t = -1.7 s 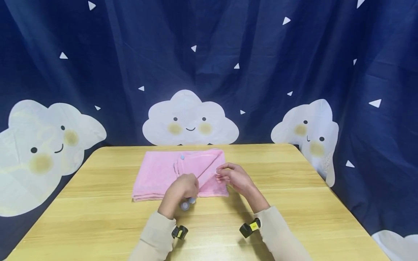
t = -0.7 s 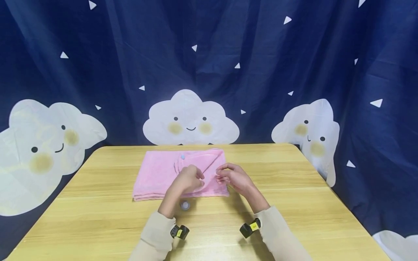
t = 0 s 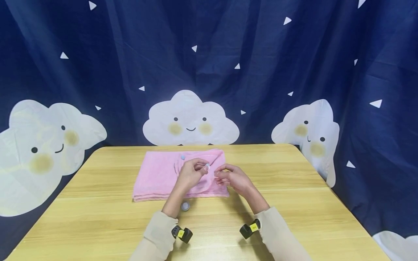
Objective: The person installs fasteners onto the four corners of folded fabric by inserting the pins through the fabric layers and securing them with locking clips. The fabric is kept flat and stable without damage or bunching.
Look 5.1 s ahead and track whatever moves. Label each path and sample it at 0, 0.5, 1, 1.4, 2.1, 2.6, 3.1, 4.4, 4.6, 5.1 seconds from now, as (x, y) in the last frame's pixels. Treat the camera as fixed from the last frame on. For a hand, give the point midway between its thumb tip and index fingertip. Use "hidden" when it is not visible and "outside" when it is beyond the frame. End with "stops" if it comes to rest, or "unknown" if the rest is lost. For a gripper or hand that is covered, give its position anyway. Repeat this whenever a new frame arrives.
light blue fastener cap: (207, 166) (212, 168) (214, 169) (216, 171) (216, 173) (216, 172) (216, 171) (197, 157) (192, 154) (186, 155)
left hand: (207, 167) (210, 168) (211, 169) (213, 170) (214, 172) (213, 174) (213, 179) (194, 162) (189, 159) (184, 158)

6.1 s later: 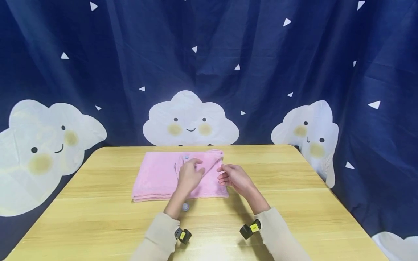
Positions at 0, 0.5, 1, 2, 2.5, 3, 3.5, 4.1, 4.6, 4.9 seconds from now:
left hand: (202, 165) (210, 196) (205, 193) (203, 184) (215, 178) (214, 179) (211, 175) stops
right hand: (218, 170) (219, 171) (218, 171) (218, 178) (218, 175) (219, 172) (230, 171) (231, 181) (232, 185) (238, 188)

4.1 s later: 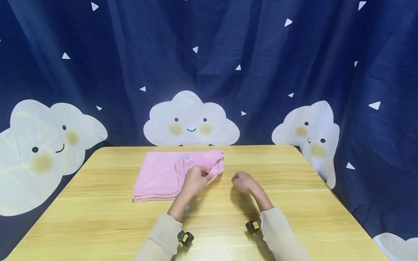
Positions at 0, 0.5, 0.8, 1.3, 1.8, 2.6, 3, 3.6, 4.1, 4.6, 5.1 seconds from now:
small fastener pin: hidden (239, 191) (239, 191) (231, 185) (223, 179) (218, 179) (218, 179) (217, 180) (217, 179) hidden hidden
left hand: (211, 176) (210, 176) (210, 176) (210, 176) (210, 174) (210, 174) (211, 175) (212, 177) (212, 177) (213, 178) (206, 183)
right hand: (232, 182) (233, 185) (239, 188) (239, 193) (221, 181) (216, 179) (216, 179) (215, 176) (215, 177) (216, 175) (217, 174)

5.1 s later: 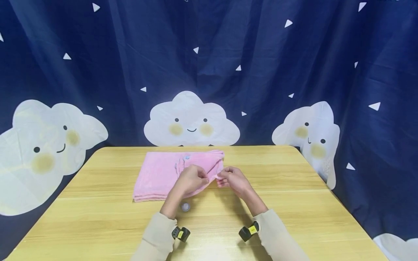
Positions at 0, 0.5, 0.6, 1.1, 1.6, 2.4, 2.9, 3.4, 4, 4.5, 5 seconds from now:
light blue fastener cap: (185, 207) (185, 207) (185, 207) (185, 207) (201, 176) (208, 170) (212, 168) (214, 170) (216, 172) stops
left hand: (206, 183) (184, 195) (186, 198) (185, 203) (203, 179) (207, 167) (210, 167) (212, 170) (213, 172) (214, 173) (214, 176)

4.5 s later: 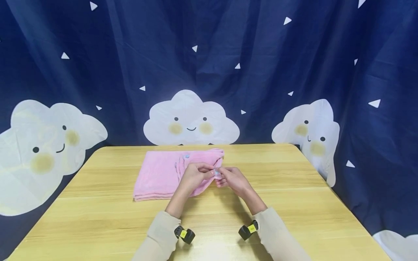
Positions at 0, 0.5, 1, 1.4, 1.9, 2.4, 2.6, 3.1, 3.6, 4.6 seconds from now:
light blue fastener cap: (187, 156) (187, 156) (187, 156) (187, 156) (187, 156) (187, 156) (188, 157) (195, 159) (206, 168) hidden
light blue fastener cap: (216, 173) (213, 173) (221, 182) (227, 191) stops
left hand: (213, 172) (214, 174) (220, 184) (223, 189) (206, 170) (186, 164) (187, 165) (191, 169) (203, 180) (211, 190)

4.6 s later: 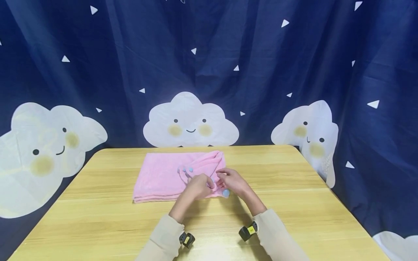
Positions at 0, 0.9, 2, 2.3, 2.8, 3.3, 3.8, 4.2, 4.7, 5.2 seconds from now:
light blue fastener cap: (191, 170) (191, 170) (189, 170) (188, 171) (192, 172) (195, 173) (199, 174) (215, 184) (219, 186) (218, 188)
left hand: (210, 191) (210, 189) (197, 169) (188, 168) (190, 173) (194, 174) (203, 176) (218, 187) (218, 188) (214, 183)
right hand: (216, 175) (215, 176) (221, 185) (222, 185) (223, 185) (221, 179) (221, 177) (221, 177) (221, 176) (221, 180)

